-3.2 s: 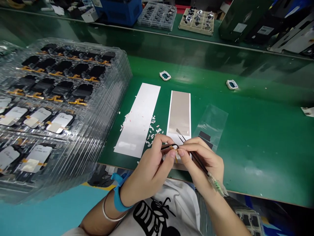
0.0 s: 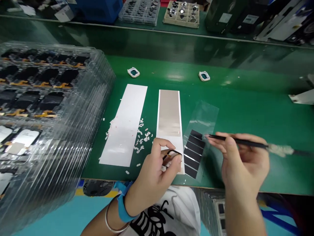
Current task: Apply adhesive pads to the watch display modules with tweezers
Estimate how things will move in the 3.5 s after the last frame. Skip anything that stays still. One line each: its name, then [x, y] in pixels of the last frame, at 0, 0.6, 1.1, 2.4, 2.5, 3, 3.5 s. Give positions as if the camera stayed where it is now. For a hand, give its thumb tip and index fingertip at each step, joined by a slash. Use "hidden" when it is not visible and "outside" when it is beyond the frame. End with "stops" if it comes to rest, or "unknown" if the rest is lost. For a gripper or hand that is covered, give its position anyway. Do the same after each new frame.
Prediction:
black tweezers with taped handle: [250, 144] [240, 137] [240, 137] [228, 171] [225, 171] [220, 169] [217, 165]
watch display module with orange flex cable: [171, 155] [190, 158] [190, 158] [158, 143] stops
small black adhesive pad: hidden [203, 137] [204, 137] [163, 146] [161, 146] hidden hidden
left hand: [178, 154]/[174, 153] [188, 161]/[192, 159] [187, 162]/[192, 160] [165, 146]/[172, 119] [164, 146]/[171, 119] [162, 144]/[170, 119] [162, 144]/[169, 119]
right hand: [225, 136]/[235, 137] [216, 136]/[224, 136] [216, 135]/[225, 136] [182, 153]/[197, 157] [180, 153]/[195, 157] [178, 151]/[191, 154] [177, 150]/[190, 153]

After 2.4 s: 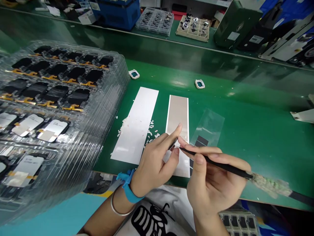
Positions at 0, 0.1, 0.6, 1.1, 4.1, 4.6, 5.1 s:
black tweezers with taped handle: [240, 172] [237, 173] [233, 171] [230, 167] hidden [179, 148] [180, 152]
watch display module with orange flex cable: [173, 144] [172, 144] [173, 143] [172, 142] outside stops
watch display module with orange flex cable: [15, 87] [15, 87] [15, 87] [15, 87] [42, 129] [159, 136] [161, 138]
left hand: [176, 148]/[185, 123] [176, 148]/[183, 123] [174, 146]/[183, 123] [173, 146]/[181, 124] [37, 134]/[50, 111] [166, 143]/[163, 137] [164, 139]/[161, 137]
right hand: [195, 155]/[212, 159] [193, 155]/[210, 159] [190, 153]/[206, 156] [189, 152]/[205, 155] unknown

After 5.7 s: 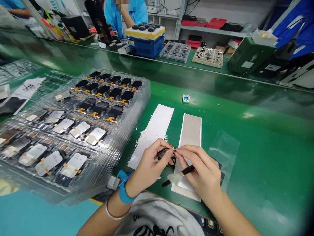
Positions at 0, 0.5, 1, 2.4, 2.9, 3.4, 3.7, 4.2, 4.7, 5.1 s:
black tweezers with taped handle: [189, 170] [182, 169] [187, 149] [189, 150] [232, 167] [241, 207] [244, 208] [245, 211] [264, 224] [248, 210]
watch display module with orange flex cable: [166, 153] [167, 154] [166, 153] [167, 152] [188, 210] [191, 204] [193, 201] [193, 194] [194, 186] [194, 180]
small beige adhesive pad: hidden hidden hidden hidden hidden [198, 198] [198, 198] [199, 196] [208, 206] [201, 181]
left hand: [173, 150]/[172, 151] [174, 153]/[176, 152] [170, 150]/[169, 151] [172, 152]/[169, 150] [187, 209]/[195, 203] [188, 217]/[189, 218] [191, 202]/[192, 204] [189, 209]/[191, 210] [189, 202]/[193, 200] [193, 172]/[193, 173]
right hand: [180, 153]/[176, 151] [180, 153]/[175, 149] [174, 148]/[173, 150] [176, 149]/[173, 152] [220, 165]/[209, 175] [215, 200]/[218, 199] [218, 198]/[225, 202] [215, 200]/[222, 202] [232, 209]/[244, 216] [221, 191]/[235, 200]

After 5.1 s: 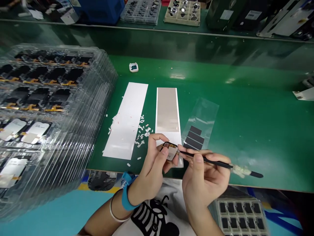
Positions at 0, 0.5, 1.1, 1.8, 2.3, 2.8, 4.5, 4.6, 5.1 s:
black tweezers with taped handle: [218, 163] [215, 161] [241, 160] [238, 128] [265, 138] [220, 166] [209, 165] [206, 162] [202, 146]
watch display module with orange flex cable: [170, 151] [169, 150] [167, 151] [183, 155] [177, 155] [163, 145] [163, 140] [161, 141] outside
small black adhesive pad: hidden hidden hidden [203, 131] [206, 132] [163, 147] hidden hidden hidden
left hand: [167, 144]/[169, 145] [168, 145]/[170, 145] [173, 146]/[169, 147] [185, 156]/[189, 154] [184, 155]/[190, 151] [166, 145]/[176, 124] [164, 144]/[172, 120] [165, 143]/[173, 123] outside
right hand: [196, 153]/[207, 158] [194, 150]/[205, 156] [220, 145]/[231, 150] [215, 125]/[223, 127] [229, 130]/[240, 133] [185, 152]/[197, 156] [177, 150]/[185, 153] [180, 152]/[190, 154] unknown

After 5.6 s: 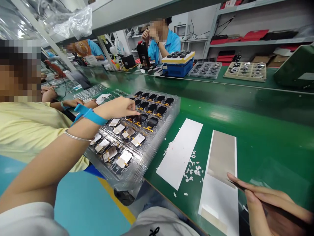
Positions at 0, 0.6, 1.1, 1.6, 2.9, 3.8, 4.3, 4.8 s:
black tweezers with taped handle: [285, 214] [264, 223] [207, 194] [213, 179] [219, 171] [211, 175] [278, 202] outside
watch display module with orange flex cable: [133, 116] [140, 167] [183, 166] [186, 170] [186, 169] [187, 169] [196, 185] [215, 216]
left hand: [139, 114]/[133, 112] [153, 158]/[163, 153] [192, 166]/[192, 168] [193, 172]/[193, 173] [191, 168]/[189, 168] [190, 169]/[190, 169] [200, 186]/[200, 187] [221, 220]/[222, 222]
right hand: [238, 189]/[249, 199] [240, 205]/[227, 194] [196, 171]/[194, 167] [201, 163]/[199, 166] [195, 167]/[194, 172] [194, 170]/[192, 171] [251, 193]/[234, 195] outside

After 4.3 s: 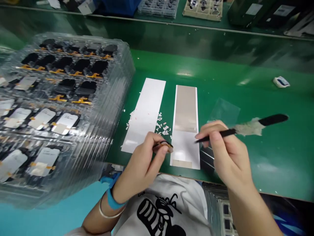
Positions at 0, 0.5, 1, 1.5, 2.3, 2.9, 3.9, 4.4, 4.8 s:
black tweezers with taped handle: [230, 132] [235, 170] [256, 171] [247, 165] [245, 162] [247, 164] [269, 137] [270, 138] outside
watch display module with orange flex cable: [163, 146] [184, 162] [189, 154] [190, 152] [189, 152] [189, 153] [209, 155] [207, 157] [202, 152]
small beige adhesive pad: hidden [194, 166] [200, 154] [195, 151] [194, 151] [194, 151] hidden hidden hidden
small black adhesive pad: hidden hidden hidden hidden hidden hidden [225, 136] [225, 137] [238, 151]
left hand: [166, 147]/[167, 147] [187, 164]/[188, 164] [188, 146]/[189, 150] [189, 147]/[193, 149] [190, 146]/[193, 149] [190, 146]/[192, 150] [213, 158]/[212, 158] [214, 159]/[212, 159] [207, 154]/[216, 149]
right hand: [209, 134]/[196, 141] [214, 164]/[212, 167] [230, 160]/[245, 163] [221, 155]/[235, 159] [220, 154]/[233, 157] [220, 155]/[234, 158] [245, 134]/[250, 134] [247, 134]/[252, 134] [282, 155]/[310, 161]

